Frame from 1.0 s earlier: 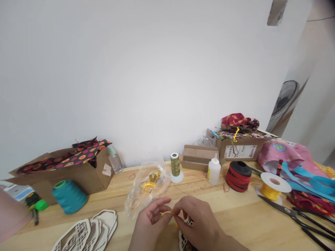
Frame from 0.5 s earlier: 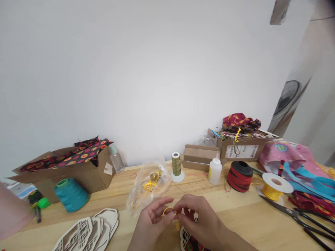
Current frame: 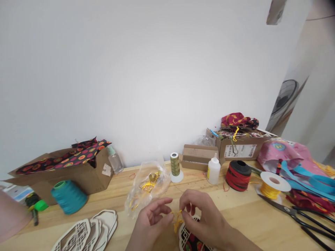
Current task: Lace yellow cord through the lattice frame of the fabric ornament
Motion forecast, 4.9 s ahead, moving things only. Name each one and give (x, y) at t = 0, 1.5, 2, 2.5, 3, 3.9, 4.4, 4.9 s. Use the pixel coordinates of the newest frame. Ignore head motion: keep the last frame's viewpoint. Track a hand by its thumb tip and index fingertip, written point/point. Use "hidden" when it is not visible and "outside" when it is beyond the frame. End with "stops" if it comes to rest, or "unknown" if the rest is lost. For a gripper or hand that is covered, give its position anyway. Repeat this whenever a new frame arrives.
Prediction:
yellow cord: (177, 215) (172, 221) (169, 212) (172, 217) (174, 213) stops
left hand: (174, 213)/(172, 200) (175, 221)/(172, 225) (169, 213)/(166, 217) (178, 220)/(173, 224) (174, 213)/(174, 213) (174, 217)/(173, 218) (174, 216)/(172, 217) (172, 211)/(172, 216)
right hand: (186, 211)/(181, 213) (193, 193)/(195, 194) (204, 197)/(200, 200) (176, 233)/(169, 209) (174, 215)/(173, 222) (177, 215)/(174, 224) (177, 211)/(176, 223) (177, 211)/(178, 224)

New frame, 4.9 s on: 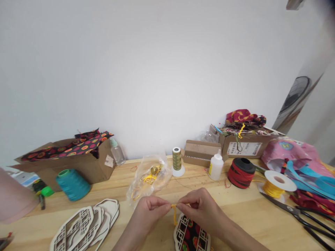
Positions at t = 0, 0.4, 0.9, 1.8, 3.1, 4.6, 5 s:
left hand: (173, 203)/(172, 208) (172, 203)/(172, 206) (178, 211)/(181, 213) (178, 209)/(177, 212) (179, 212)/(177, 213) (176, 204)/(176, 208) (176, 204)/(176, 208)
right hand: (178, 204)/(178, 217) (179, 202)/(180, 215) (180, 201)/(178, 209) (182, 201)/(178, 206) (183, 201)/(181, 209) (184, 205)/(172, 195) (177, 214)/(169, 203)

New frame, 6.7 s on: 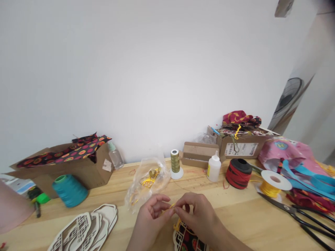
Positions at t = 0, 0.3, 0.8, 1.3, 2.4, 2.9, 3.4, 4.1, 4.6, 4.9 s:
yellow cord: (173, 208) (177, 215) (176, 213) (175, 211) (173, 211) (173, 210) (173, 210) (175, 214) stops
left hand: (175, 208)/(170, 200) (175, 211)/(171, 203) (175, 210)/(171, 206) (178, 211)/(175, 211) (174, 211)/(172, 213) (174, 211)/(175, 213) (174, 209)/(173, 214) (173, 206)/(175, 216) (176, 210)/(176, 211) (177, 209)/(177, 212)
right hand: (178, 208)/(175, 211) (176, 205)/(179, 214) (197, 174)/(204, 190) (201, 169)/(212, 185) (193, 179)/(191, 174) (177, 207)/(175, 209) (181, 204)/(179, 213) (180, 206)/(180, 215) (180, 204)/(180, 210) (180, 200)/(181, 208)

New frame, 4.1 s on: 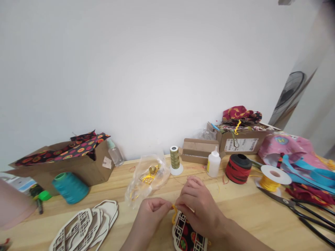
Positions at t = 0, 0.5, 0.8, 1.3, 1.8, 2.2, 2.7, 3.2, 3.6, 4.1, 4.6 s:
left hand: (173, 202)/(175, 210) (175, 205)/(176, 206) (177, 204)/(177, 207) (177, 207)/(179, 207) (176, 204)/(178, 206) (173, 200)/(177, 205) (175, 205)/(173, 206) (174, 203)/(171, 213) (176, 204)/(176, 203) (174, 203)/(177, 201) (177, 204)/(178, 207)
right hand: (180, 201)/(179, 210) (180, 199)/(179, 205) (180, 196)/(180, 203) (179, 198)/(179, 204) (178, 200)/(176, 206) (178, 200)/(176, 204) (176, 198)/(177, 202) (178, 200)/(177, 207) (179, 196)/(178, 202) (180, 197)/(179, 203) (178, 199)/(176, 205)

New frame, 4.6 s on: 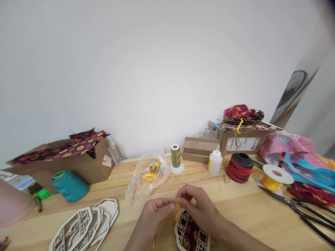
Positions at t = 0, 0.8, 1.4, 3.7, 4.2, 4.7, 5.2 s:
yellow cord: (177, 207) (174, 204) (175, 202) (173, 200) (171, 199) (173, 200) (175, 209)
left hand: (179, 203)/(179, 206) (170, 197)/(169, 208) (175, 200)/(175, 205) (174, 199)/(176, 195) (173, 199)/(170, 194) (176, 201)/(174, 195) (177, 210)/(183, 200)
right hand: (179, 198)/(178, 204) (179, 194)/(181, 200) (180, 208)/(169, 191) (174, 204)/(172, 202) (175, 199)/(172, 207) (179, 200)/(173, 205) (187, 209)/(184, 211)

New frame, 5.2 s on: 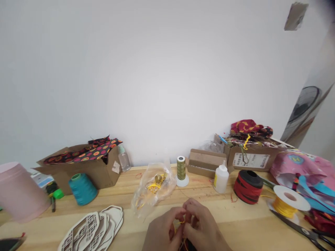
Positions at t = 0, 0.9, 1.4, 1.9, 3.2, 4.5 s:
yellow cord: (180, 224) (180, 221) (185, 220) (177, 222) (179, 219) (179, 217)
left hand: (181, 225)/(188, 215) (180, 225)/(182, 216) (179, 222)/(179, 220) (177, 218)/(178, 221) (183, 224)/(184, 225) (182, 219)/(180, 224)
right hand: (192, 225)/(189, 227) (185, 221)/(183, 229) unknown

